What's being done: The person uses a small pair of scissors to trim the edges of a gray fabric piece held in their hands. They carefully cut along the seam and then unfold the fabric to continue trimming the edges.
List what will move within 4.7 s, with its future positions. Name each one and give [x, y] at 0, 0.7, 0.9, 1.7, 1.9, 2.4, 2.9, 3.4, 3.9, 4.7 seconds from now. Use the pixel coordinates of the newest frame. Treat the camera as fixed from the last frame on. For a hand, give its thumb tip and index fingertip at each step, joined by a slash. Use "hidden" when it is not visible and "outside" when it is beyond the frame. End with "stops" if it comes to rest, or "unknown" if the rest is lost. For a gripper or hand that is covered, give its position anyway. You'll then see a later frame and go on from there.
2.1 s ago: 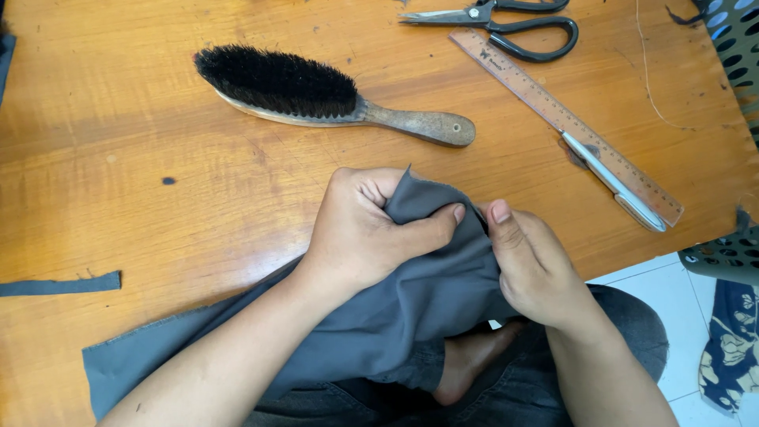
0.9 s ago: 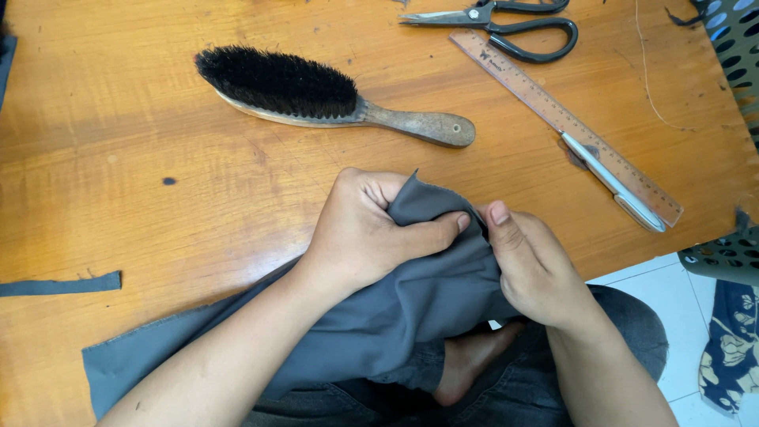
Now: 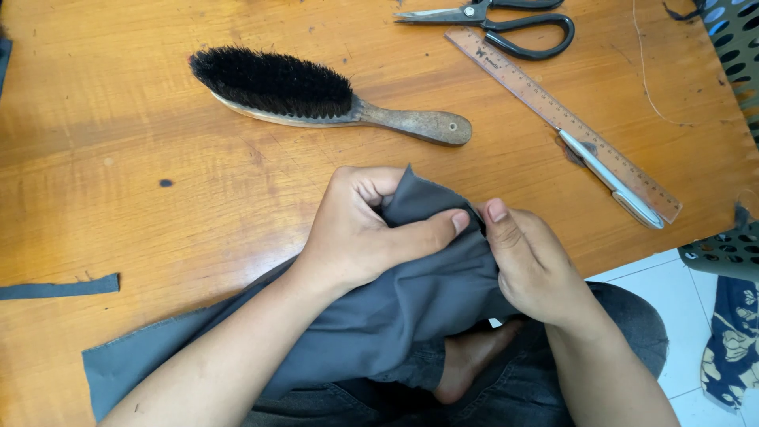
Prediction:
left hand: [465, 216]/[421, 239] [456, 207]/[403, 243] [455, 208]/[408, 241] [455, 212]/[427, 239] [454, 216]/[432, 239] [457, 220]/[444, 240] [459, 224]/[438, 247] [458, 225]/[429, 251] [461, 229]/[442, 249] [454, 210]/[428, 239]
right hand: [493, 200]/[472, 256] [489, 204]/[474, 257] [489, 204]/[470, 257] [487, 203]/[478, 257] [486, 206]/[478, 260] [482, 206]/[474, 260] [481, 207]/[473, 262] [481, 208]/[480, 261] [477, 209]/[473, 261] [484, 205]/[474, 256]

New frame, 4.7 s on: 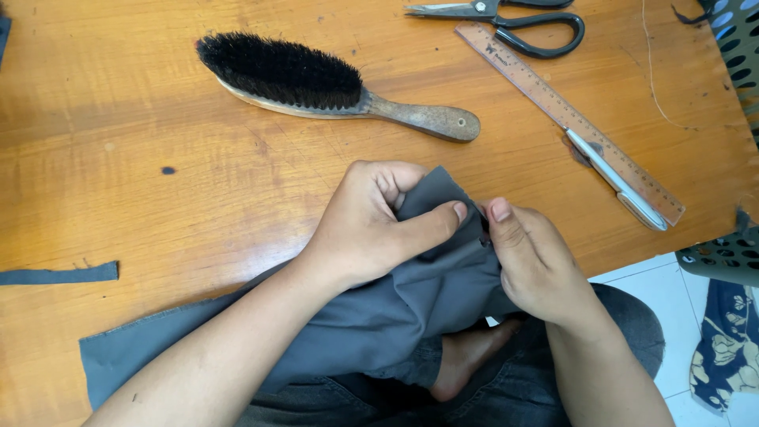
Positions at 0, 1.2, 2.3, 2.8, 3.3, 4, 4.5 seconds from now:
left hand: [466, 206]/[440, 235] [469, 219]/[436, 246] [472, 227]/[464, 249] [467, 215]/[419, 245] [470, 220]/[423, 250] [473, 225]/[416, 249] [475, 228]/[418, 248]

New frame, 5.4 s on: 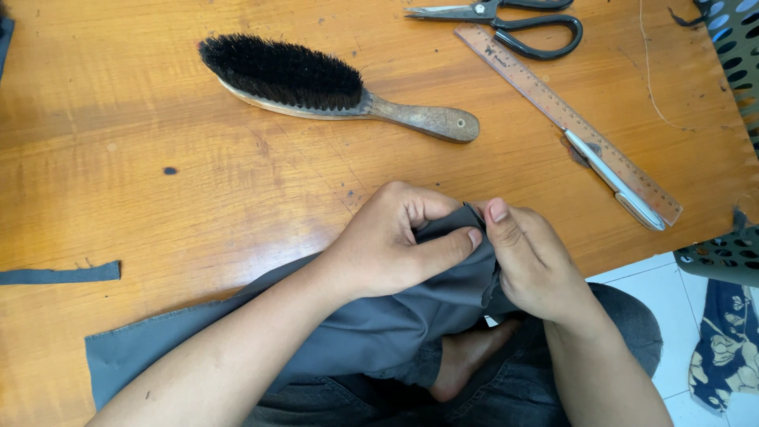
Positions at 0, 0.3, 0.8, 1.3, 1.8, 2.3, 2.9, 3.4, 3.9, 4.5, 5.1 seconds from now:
gray fabric piece: [364, 323] [365, 323] [361, 327] [363, 319] [343, 313] [328, 337] [330, 314] [327, 314] [416, 325] [446, 336] [437, 342]
small thread snips: [480, 219] [480, 215] [480, 215] [510, 209] [520, 221] [487, 235] [479, 206] [487, 222] [502, 195] [404, 213] [404, 208]
left hand: [478, 233]/[429, 253] [475, 229]/[436, 253] [475, 229]/[458, 258] [475, 208]/[470, 229] [323, 184]/[316, 173] [116, 299]/[140, 275] outside outside [295, 392]/[289, 397] [388, 408]/[375, 385] [333, 384]/[344, 393]
right hand: [491, 202]/[478, 256] [499, 199]/[479, 250] [505, 197]/[459, 248] [540, 180]/[498, 240] [460, 239]/[507, 241] [437, 262]/[484, 257] [430, 231]/[480, 235] [437, 244]/[488, 250] [482, 203]/[510, 199] [374, 247]/[371, 184] [372, 245]/[376, 188]

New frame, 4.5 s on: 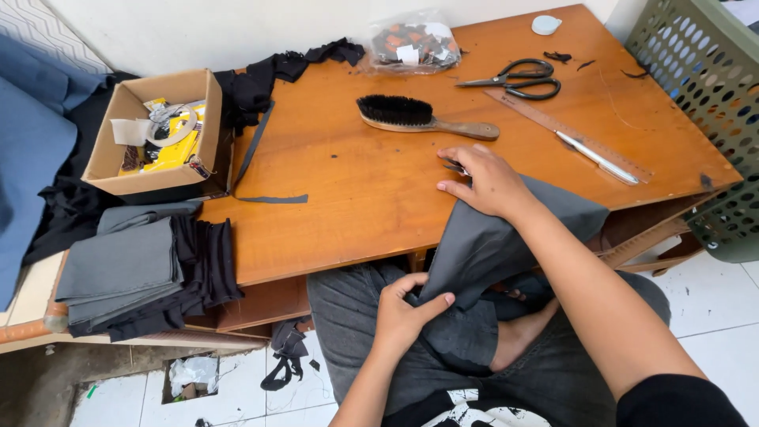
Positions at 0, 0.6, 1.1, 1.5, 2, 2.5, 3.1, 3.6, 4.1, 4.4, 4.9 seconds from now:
gray fabric piece: [489, 243] [484, 252] [484, 252] [481, 254] [476, 258] [461, 344] [437, 343] [440, 352] [433, 347] [403, 337] [364, 372]
small thread snips: [458, 167] [458, 165] [457, 165] [457, 165] [468, 178] [508, 301] [533, 286] [555, 284] [632, 265] [686, 260] [440, 346]
left hand: [451, 295]/[443, 285] [414, 284]/[421, 294] [396, 280]/[405, 285] [423, 291]/[427, 285] [419, 288]/[422, 287] [455, 331]/[442, 318] [424, 362]/[397, 357] [404, 355]/[388, 351] [370, 341]/[364, 337] [335, 340]/[322, 342] [316, 340]/[302, 350]
right hand: [441, 185]/[439, 155] [440, 185]/[441, 157] [440, 185]/[442, 158] [438, 184]/[440, 159] [449, 191]/[446, 161] [462, 322]/[506, 317] [498, 292]/[524, 304] [512, 288]/[541, 303] [574, 263]/[609, 283] [631, 240]/[667, 268] [407, 366]/[448, 350]

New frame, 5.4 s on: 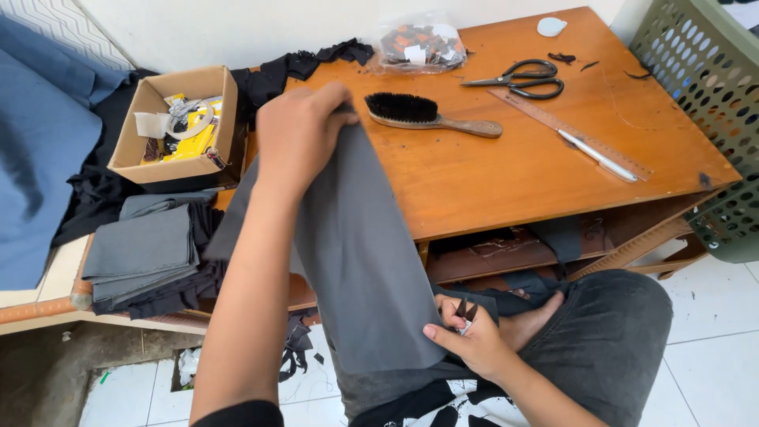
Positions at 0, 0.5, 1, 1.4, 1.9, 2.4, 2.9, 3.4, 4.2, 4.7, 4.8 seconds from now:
gray fabric piece: [350, 243] [364, 202] [376, 199] [360, 217] [339, 205] [339, 197] [339, 197] [347, 212] [351, 206] stops
small thread snips: [465, 319] [487, 285] [489, 269] [501, 288] [508, 300] [490, 299] [482, 301] [470, 320] [496, 275] [501, 255] [509, 254]
left hand: [347, 115]/[340, 111] [401, 91]/[386, 97] [405, 87]/[402, 78] [398, 201]/[366, 162] [380, 199]/[353, 159] [407, 285]/[406, 278] [413, 272]/[407, 272] [435, 284]/[431, 293] [449, 291]/[449, 298] stops
right hand: [426, 326]/[465, 329] [449, 289]/[480, 299] [468, 258]/[484, 272] [455, 291]/[490, 302] [479, 289]/[499, 310] [491, 281]/[473, 293] [490, 285]/[467, 297] [475, 308]/[456, 325] [479, 278]/[472, 292] [460, 263]/[490, 269] [466, 258]/[495, 265]

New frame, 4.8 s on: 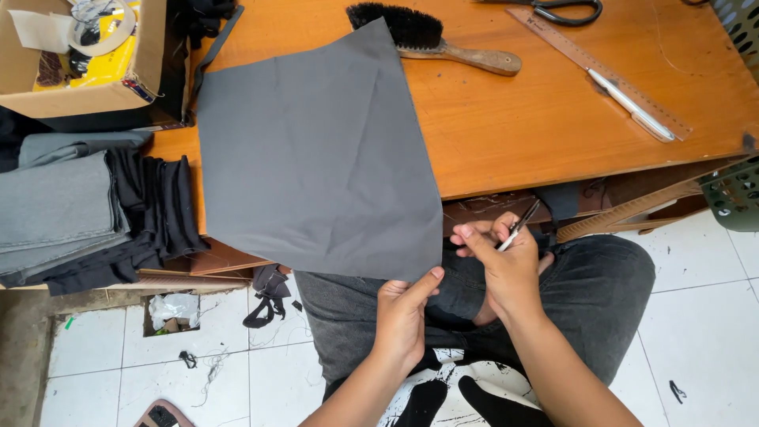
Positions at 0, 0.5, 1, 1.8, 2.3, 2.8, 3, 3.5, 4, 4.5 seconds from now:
small thread snips: [517, 228] [540, 221] [546, 230] [574, 259] [690, 288] [640, 260] [518, 254] [483, 251] [450, 236] [481, 263]
left hand: [441, 271]/[439, 270] [478, 312]/[479, 345] [409, 183]/[391, 134] [404, 125]/[409, 85] [405, 118]/[396, 73] [377, 83]/[361, 36] [385, 166]/[393, 164] [401, 285]/[407, 257] [391, 257]/[406, 240] [405, 257]/[403, 242]
right hand: [464, 229]/[499, 240] [487, 211]/[520, 231] [525, 212]/[538, 235] [534, 242]/[559, 265] [652, 259]/[657, 289] [596, 243]/[632, 267] [494, 247]/[518, 262] [436, 252]/[472, 265] [418, 237]/[446, 247] [432, 270]/[467, 276]

